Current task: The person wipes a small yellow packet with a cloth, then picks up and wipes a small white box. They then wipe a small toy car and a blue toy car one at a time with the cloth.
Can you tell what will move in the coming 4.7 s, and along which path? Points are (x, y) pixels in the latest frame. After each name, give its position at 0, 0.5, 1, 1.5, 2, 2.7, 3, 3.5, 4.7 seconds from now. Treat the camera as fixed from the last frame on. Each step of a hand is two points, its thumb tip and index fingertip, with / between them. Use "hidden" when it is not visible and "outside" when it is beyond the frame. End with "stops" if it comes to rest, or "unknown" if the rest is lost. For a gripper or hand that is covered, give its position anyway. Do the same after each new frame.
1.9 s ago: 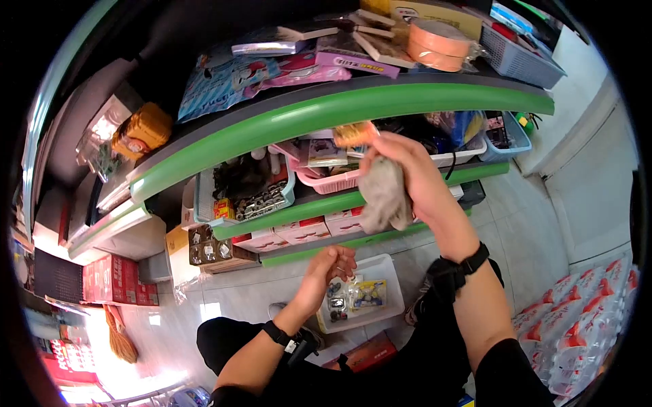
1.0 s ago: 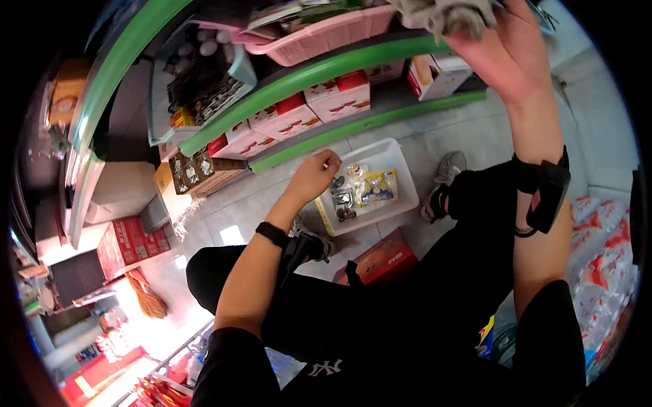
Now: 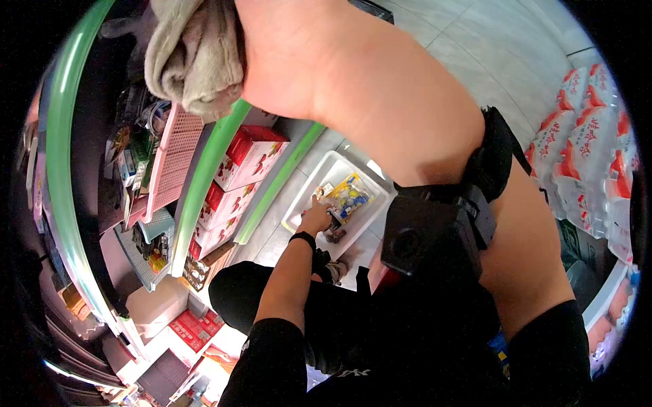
grey cloth: (196, 56) (184, 79) (136, 197) (183, 269) (199, 245) (199, 245) (197, 225) (191, 249) (191, 231)
small yellow packet with white back: (323, 192) (323, 193) (245, 214) (215, 240) (217, 241) (220, 239) (225, 231) (222, 239) (225, 232)
left hand: (326, 216)/(331, 206) (326, 205)/(322, 198) (240, 231)/(237, 216) (204, 260)/(205, 250) (214, 260)/(208, 247) (217, 252)/(210, 242) (223, 256)/(209, 244) (221, 256)/(213, 246) (196, 250)/(204, 244)
right hand: outside outside/(126, 33) (103, 211)/(127, 198) (187, 280)/(170, 256) (203, 257)/(192, 233) (206, 258)/(189, 233) (189, 235)/(192, 214) (193, 261)/(186, 242) (189, 242)/(183, 221)

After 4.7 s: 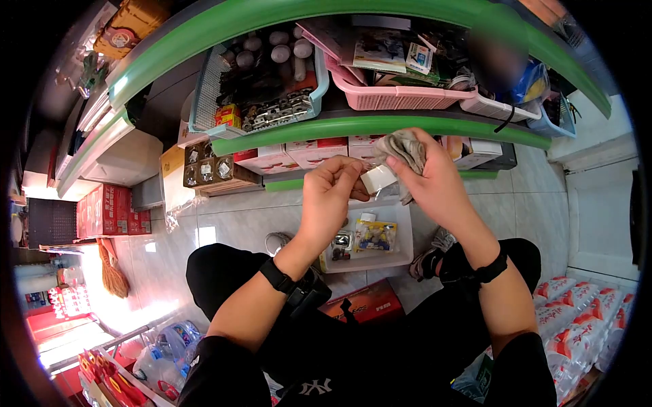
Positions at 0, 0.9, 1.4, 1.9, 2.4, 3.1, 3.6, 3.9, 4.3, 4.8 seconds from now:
grey cloth: (403, 155) (381, 173) (417, 144) (389, 165) (396, 162) (411, 161) (403, 167) (418, 154) (382, 169) (409, 150)
small yellow packet with white back: (378, 179) (381, 175) (382, 173) (368, 182) (370, 168) (370, 166) (372, 170) (373, 172) (377, 174) (382, 175)
left hand: (358, 165)/(365, 168) (373, 189)/(371, 170) (382, 189)/(376, 172) (385, 199)/(378, 185) (372, 179)/(364, 171) (370, 178)/(370, 160) (376, 188)/(382, 144) (371, 182)/(374, 157) (376, 182)/(383, 160) (382, 184)/(386, 162)
right hand: (391, 159)/(397, 139) (382, 186)/(373, 149) (407, 138)/(410, 127) (379, 177)/(384, 149) (390, 158)/(394, 138) (398, 150)/(395, 139) (393, 158)/(394, 145) (408, 140)/(404, 136) (379, 173)/(386, 148) (399, 152)/(409, 130)

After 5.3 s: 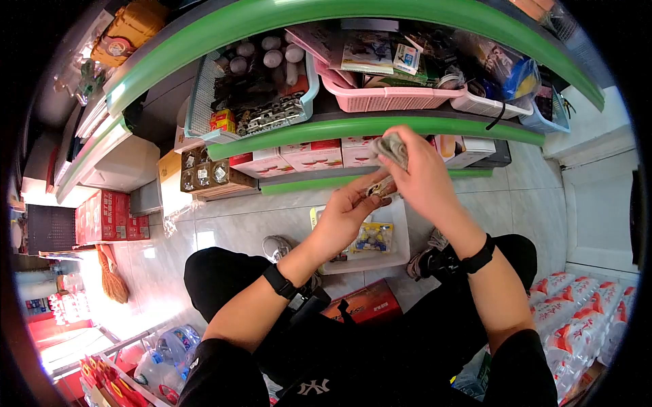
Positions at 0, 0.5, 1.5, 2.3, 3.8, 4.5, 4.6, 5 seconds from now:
grey cloth: (391, 151) (374, 170) (376, 160) (398, 147) (372, 179) (375, 177) (380, 175) (398, 148)
small yellow packet with white back: (378, 188) (357, 180) (352, 165) (365, 185) hidden hidden hidden (376, 187)
left hand: (379, 198)/(389, 172) (370, 192)/(376, 169) (349, 170)/(357, 148) (364, 190)/(373, 168) (370, 193)/(372, 179) stops
right hand: (386, 160)/(393, 138) (371, 178)/(376, 148) (378, 168)/(380, 138) (392, 147)/(400, 127) (379, 188)/(371, 162) (374, 185)/(370, 162) (378, 184)/(373, 161) (399, 156)/(397, 131)

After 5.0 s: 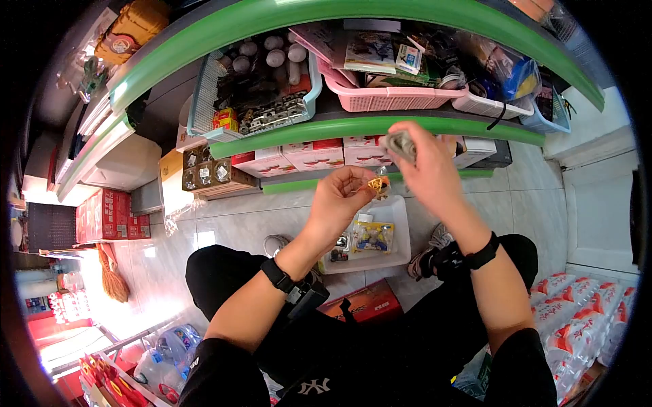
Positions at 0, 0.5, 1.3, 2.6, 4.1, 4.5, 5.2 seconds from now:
grey cloth: (399, 147) (381, 169) (400, 150) (470, 162) (537, 292) (545, 316) (540, 217)
small yellow packet with white back: (378, 185) (376, 190) (371, 175) (447, 107) hidden hidden hidden
left hand: (374, 189)/(375, 179) (373, 190)/(365, 164) (363, 176)/(364, 165) (367, 166)/(381, 173) (386, 193)/(391, 203) (367, 215)/(365, 213) (340, 257)/(340, 252)
right hand: (401, 155)/(399, 130) (389, 175)/(382, 154) (390, 153)/(396, 133) (469, 112)/(457, 128) (540, 376)/(549, 333) (525, 364)/(534, 333) (577, 169)/(546, 153)

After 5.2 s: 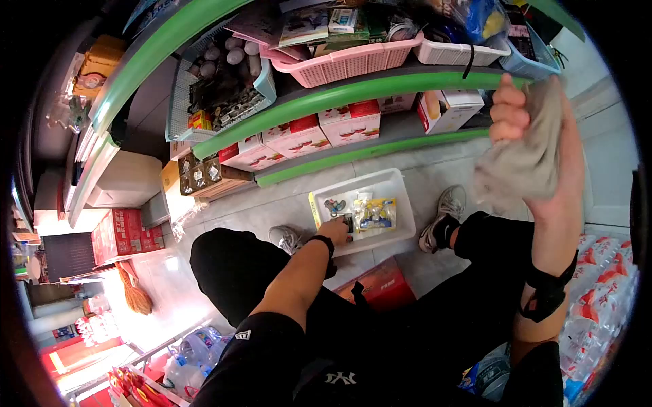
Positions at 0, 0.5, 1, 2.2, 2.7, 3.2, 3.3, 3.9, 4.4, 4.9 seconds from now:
grey cloth: (525, 148) (496, 76) (468, 99) (466, 101) (466, 93) (448, 44) (425, 47) (307, 129) (300, 121) (340, 115)
small clear packet with orange card: (364, 195) (364, 195) (364, 195) (364, 195) (367, 194) (375, 143) (358, 133) (310, 155) (307, 155) (332, 156)
left hand: (341, 238)/(342, 234) (347, 239)/(348, 235) (347, 238)/(345, 231) (361, 212)/(362, 208) (366, 208)/(367, 200) (378, 148)/(376, 134) (356, 138)/(354, 118) (320, 150)/(305, 130) (316, 150)/(313, 145) (333, 159)/(332, 149)
right hand: (555, 79)/(508, 67) (500, 47)/(458, 38) (476, 72)/(447, 77) (472, 77)/(445, 86) (469, 72)/(445, 78) (444, 31)/(418, 44) (416, 39)/(397, 41) (307, 143)/(315, 109) (300, 131)/(302, 99) (330, 122)/(339, 94)

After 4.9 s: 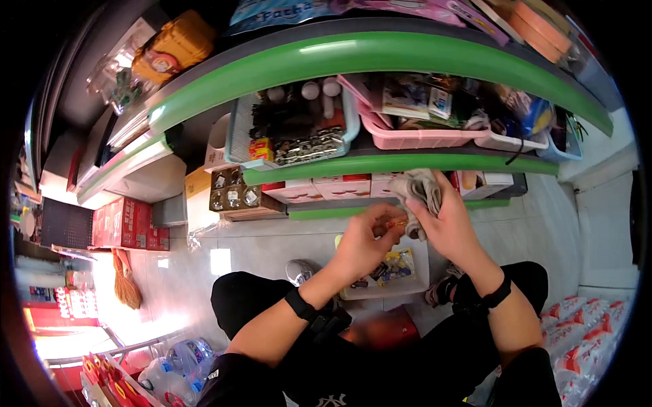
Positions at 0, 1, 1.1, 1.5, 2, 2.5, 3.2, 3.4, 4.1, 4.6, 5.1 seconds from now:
grey cloth: (420, 193) (434, 193) (435, 189) (411, 204) (426, 191) (423, 194) (410, 201) (430, 186) (422, 192) (403, 213) (432, 187)
small clear packet with orange card: (395, 222) (410, 203) (406, 204) (401, 225) (394, 210) (412, 218) stops
left hand: (401, 228)/(401, 218) (395, 211)/(399, 203) (397, 211)/(398, 203) (400, 229)/(397, 217) (384, 211)/(386, 199) (401, 217)/(404, 213) (406, 226)/(408, 220) (406, 228)/(408, 217) (405, 225)/(403, 212) (395, 221)/(392, 201) (406, 224)/(403, 211)
right hand: (412, 198)/(421, 173) (426, 186)/(421, 179) (427, 186)/(424, 174) (409, 214)/(416, 186) (417, 196)/(420, 177) (417, 193)/(421, 175) (411, 211)/(418, 181) (425, 190)/(434, 170) (417, 195)/(429, 170) (407, 225)/(414, 192) (429, 184)/(438, 169)

